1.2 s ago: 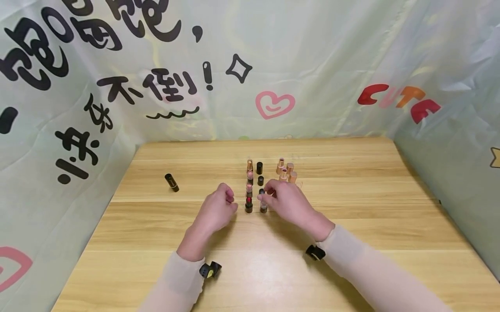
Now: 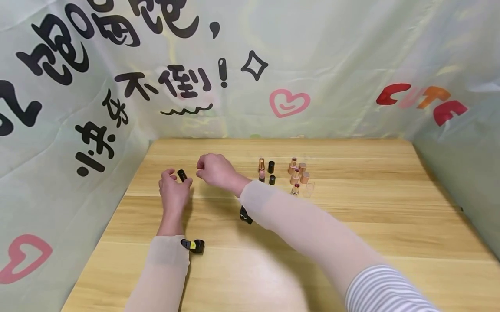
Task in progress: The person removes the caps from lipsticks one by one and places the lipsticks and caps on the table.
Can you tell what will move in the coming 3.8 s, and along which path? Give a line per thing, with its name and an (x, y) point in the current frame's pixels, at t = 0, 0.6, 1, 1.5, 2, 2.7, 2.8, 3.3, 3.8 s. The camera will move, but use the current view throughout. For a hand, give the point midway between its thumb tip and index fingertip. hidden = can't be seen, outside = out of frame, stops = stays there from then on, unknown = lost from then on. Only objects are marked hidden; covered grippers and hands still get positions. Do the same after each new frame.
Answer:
black and gold lipstick: (185, 180) (186, 180) (205, 182) (224, 172) (246, 182) (263, 190) (263, 190) (267, 190) (270, 191)
black lipstick cap: (182, 174) (183, 175) (200, 168) (223, 160) (248, 170) (267, 177) (268, 177) (273, 174) (280, 171)
left hand: (184, 174) (190, 177) (205, 174) (229, 173) (253, 185) (271, 194) (272, 195) (277, 194) (276, 195)
right hand: (201, 171) (198, 174) (199, 169) (219, 161) (243, 176) (265, 181) (265, 181) (270, 175) (276, 171)

